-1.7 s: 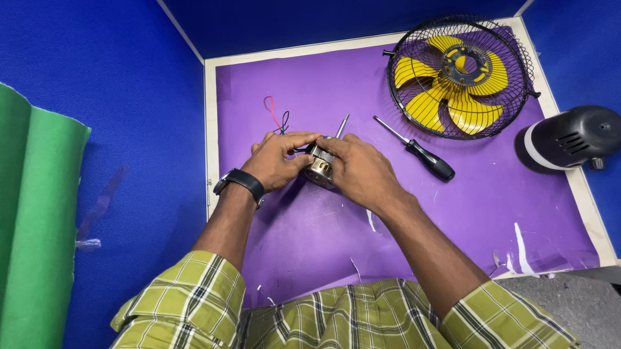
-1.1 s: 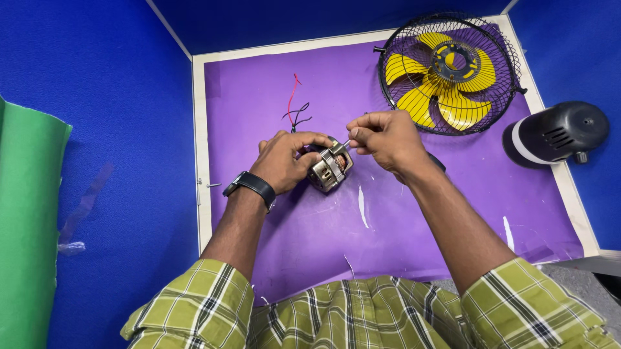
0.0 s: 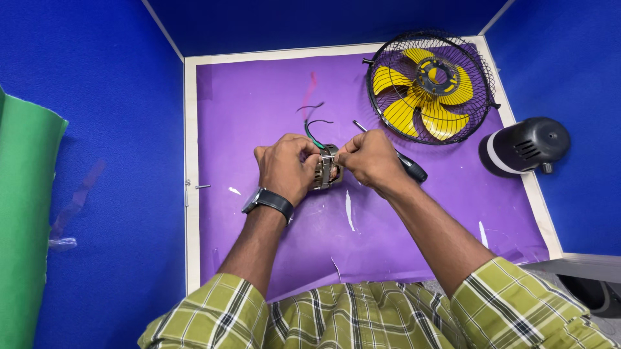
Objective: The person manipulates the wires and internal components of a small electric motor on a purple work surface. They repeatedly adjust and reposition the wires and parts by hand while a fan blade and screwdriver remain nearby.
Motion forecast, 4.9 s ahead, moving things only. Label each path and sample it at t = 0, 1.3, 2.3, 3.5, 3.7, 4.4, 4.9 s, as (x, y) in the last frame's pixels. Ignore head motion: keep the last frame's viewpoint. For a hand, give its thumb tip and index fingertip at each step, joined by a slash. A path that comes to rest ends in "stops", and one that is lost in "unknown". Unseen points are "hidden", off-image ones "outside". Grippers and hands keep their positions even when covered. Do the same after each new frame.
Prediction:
small metal electric motor with wires: (326, 168) (322, 164) (322, 163) (321, 165) (322, 165) (320, 164) (308, 168)
left hand: (317, 158)/(316, 156) (326, 165)/(316, 150) (324, 164)/(314, 150) (322, 168)/(313, 153) (323, 167)/(313, 153) (322, 168)/(313, 154) (312, 172)/(299, 162)
right hand: (337, 155)/(341, 160) (335, 154)/(331, 145) (332, 145)/(329, 145) (330, 148)/(328, 147) (336, 141)/(328, 146) (337, 162)/(331, 149) (324, 155)/(328, 156)

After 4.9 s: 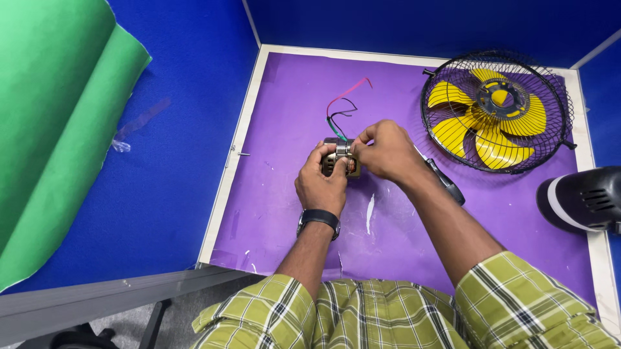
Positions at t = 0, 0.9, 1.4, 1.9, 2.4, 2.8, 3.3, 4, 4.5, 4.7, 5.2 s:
small metal electric motor with wires: (342, 157) (286, 151) (243, 163) (243, 162) (246, 154) (269, 153) (312, 152) (334, 169) (335, 177) (334, 176) (325, 179)
left hand: (344, 161)/(334, 149) (282, 144)/(274, 139) (234, 147)/(235, 145) (229, 154)/(228, 144) (233, 158)/(231, 143) (270, 145)/(261, 136) (311, 146)/(300, 136) (339, 174)/(321, 163) (341, 186)/(324, 172) (343, 186)/(327, 175) (334, 189)/(316, 178)
right hand: (359, 149)/(363, 151) (281, 122)/(286, 124) (208, 141)/(211, 138) (201, 139)/(203, 137) (200, 145)/(206, 133) (224, 109)/(242, 117) (330, 134)/(331, 138) (346, 160)/(345, 164) (351, 172)/(348, 176) (355, 171)/(361, 174) (338, 196)/(352, 180)

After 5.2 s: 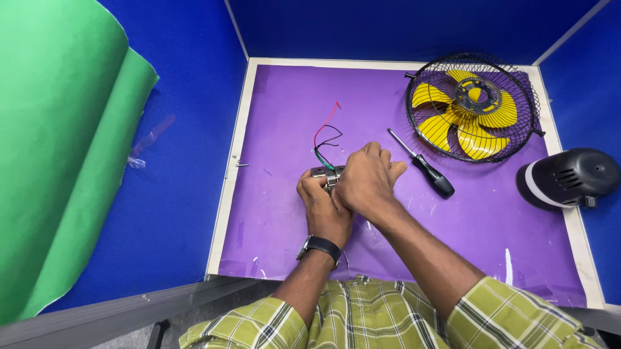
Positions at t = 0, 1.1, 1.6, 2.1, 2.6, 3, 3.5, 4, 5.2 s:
left hand: (339, 186)/(321, 177) (336, 187)/(321, 171) (339, 190)/(328, 174) (337, 186)/(324, 172) (339, 181)/(327, 166) (352, 184)/(325, 170) (355, 186)/(328, 167) (356, 185)/(328, 160) (349, 187)/(330, 158)
right hand: (344, 193)/(355, 177) (344, 169)/(349, 163) (347, 163)/(348, 164) (347, 167)/(345, 169) (351, 168)/(350, 173) (344, 164)/(344, 169) (347, 165)/(345, 170) (350, 167)/(347, 164) (342, 174)/(344, 156)

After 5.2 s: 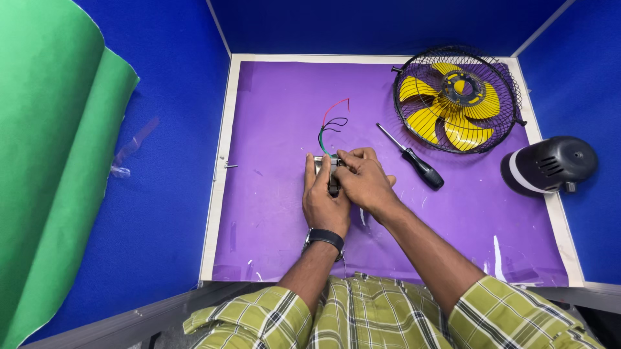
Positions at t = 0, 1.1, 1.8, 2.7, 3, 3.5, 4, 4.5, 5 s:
right hand: (339, 172)/(339, 154) (342, 165)/(352, 141) (344, 182)/(347, 161) (339, 183)/(347, 159) (337, 182)/(350, 153) (341, 181)/(343, 157) (339, 179)/(344, 155) (338, 179)/(342, 154) (339, 181)/(343, 161)

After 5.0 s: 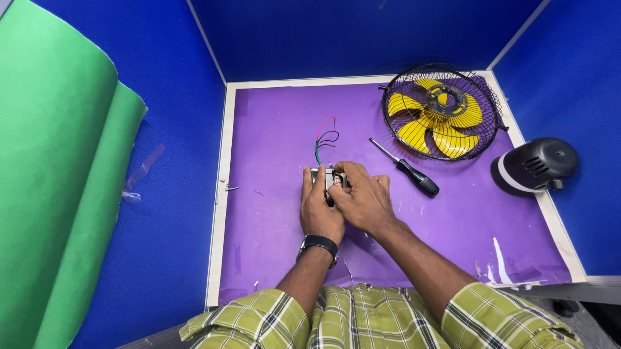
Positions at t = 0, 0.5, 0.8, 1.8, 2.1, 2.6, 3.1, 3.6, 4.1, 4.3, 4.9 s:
right hand: (335, 189)/(338, 171) (333, 190)/(342, 168) (335, 189)/(339, 166) (337, 182)/(334, 168) (334, 181)/(334, 165) (336, 176)/(336, 165) (341, 182)/(338, 166) (335, 179)/(336, 166) stops

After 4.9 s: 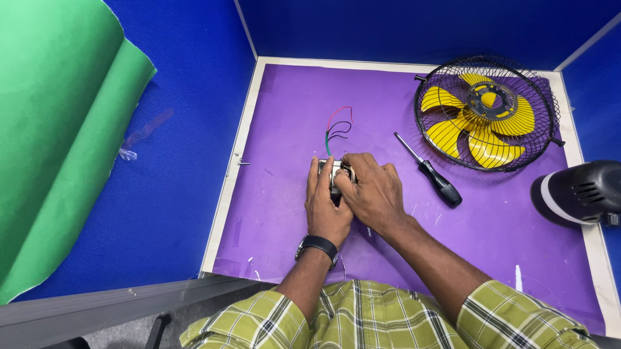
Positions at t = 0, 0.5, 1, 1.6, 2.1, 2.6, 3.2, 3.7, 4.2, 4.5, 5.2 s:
small metal electric motor with wires: (336, 176) (336, 178) (341, 175) (337, 168) (335, 163) stops
left hand: (348, 191)/(329, 156) (349, 192)/(329, 158) (360, 184)/(321, 154) (353, 170)/(322, 155) (352, 171)/(327, 154) (338, 167)/(326, 155) (337, 167)/(326, 154) (339, 167)/(325, 155) (342, 170)/(325, 156) (343, 173)/(326, 158) (338, 167)/(328, 159)
right hand: (341, 175)/(345, 163) (340, 174)/(344, 163) (347, 178)/(368, 152) (342, 174)/(349, 152) (337, 177)/(341, 154) (330, 171)/(342, 156) (329, 172)/(341, 152) (333, 172)/(339, 156) (332, 174)/(337, 159) (331, 174)/(340, 159) (327, 166)/(341, 160)

